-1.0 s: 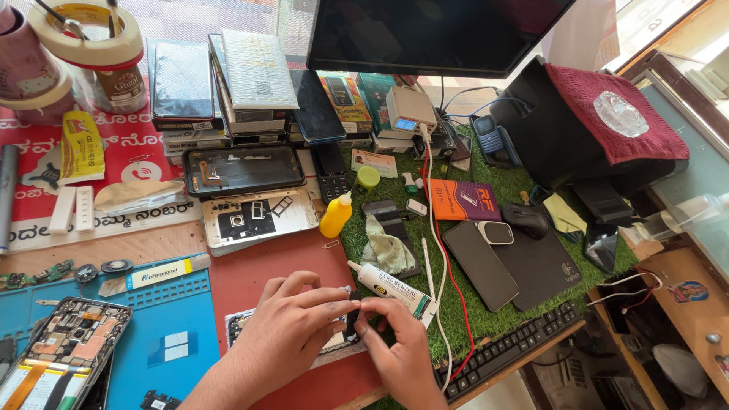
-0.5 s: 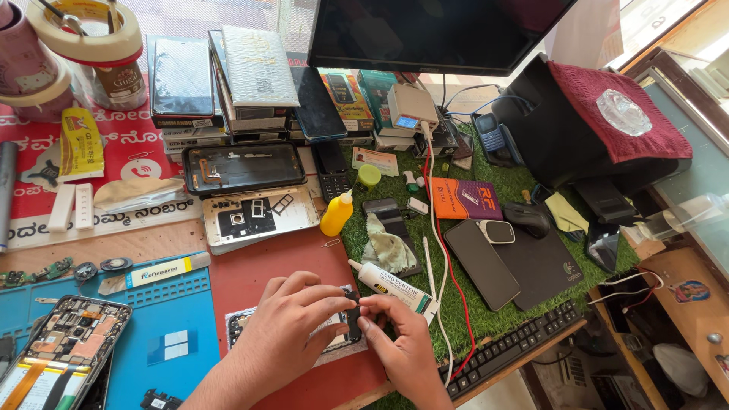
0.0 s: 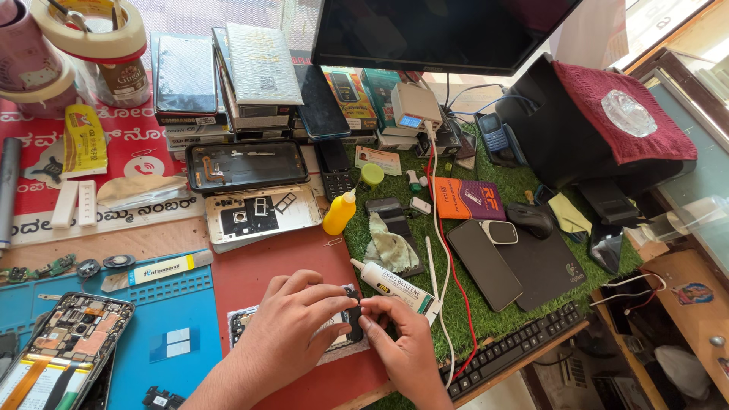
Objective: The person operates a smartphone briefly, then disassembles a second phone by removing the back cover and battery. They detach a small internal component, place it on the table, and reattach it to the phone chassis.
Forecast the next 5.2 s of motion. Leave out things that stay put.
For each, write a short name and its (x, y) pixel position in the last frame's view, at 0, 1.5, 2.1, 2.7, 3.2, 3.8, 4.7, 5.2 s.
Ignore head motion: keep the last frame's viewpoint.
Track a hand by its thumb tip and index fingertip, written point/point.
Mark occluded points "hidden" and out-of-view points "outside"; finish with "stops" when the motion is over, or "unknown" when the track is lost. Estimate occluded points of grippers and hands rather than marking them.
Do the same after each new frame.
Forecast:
left hand: (342, 331)/(348, 304) (349, 366)/(345, 315) (341, 369)/(345, 314) (340, 369)/(343, 317) (341, 369)/(343, 318) (337, 366)/(341, 323) (339, 361)/(342, 314) (339, 358)/(348, 315)
right hand: (364, 322)/(363, 306) (361, 333)/(368, 325) (358, 333)/(351, 299) (353, 334)/(351, 300) (354, 335)/(353, 307) (352, 340)/(351, 300) (356, 332)/(360, 294) (354, 327)/(359, 296)

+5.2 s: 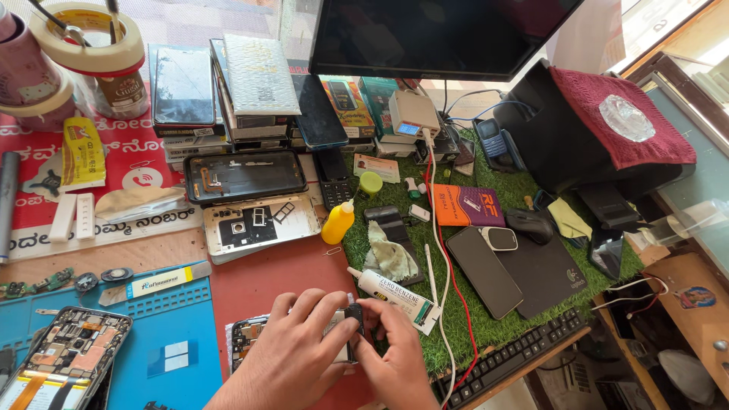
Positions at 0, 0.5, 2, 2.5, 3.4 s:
left hand: (341, 368)/(349, 324) (350, 351)/(333, 309) (348, 351)/(335, 315) stops
right hand: (355, 335)/(360, 304) (364, 337)/(362, 307) (368, 329)/(361, 314) stops

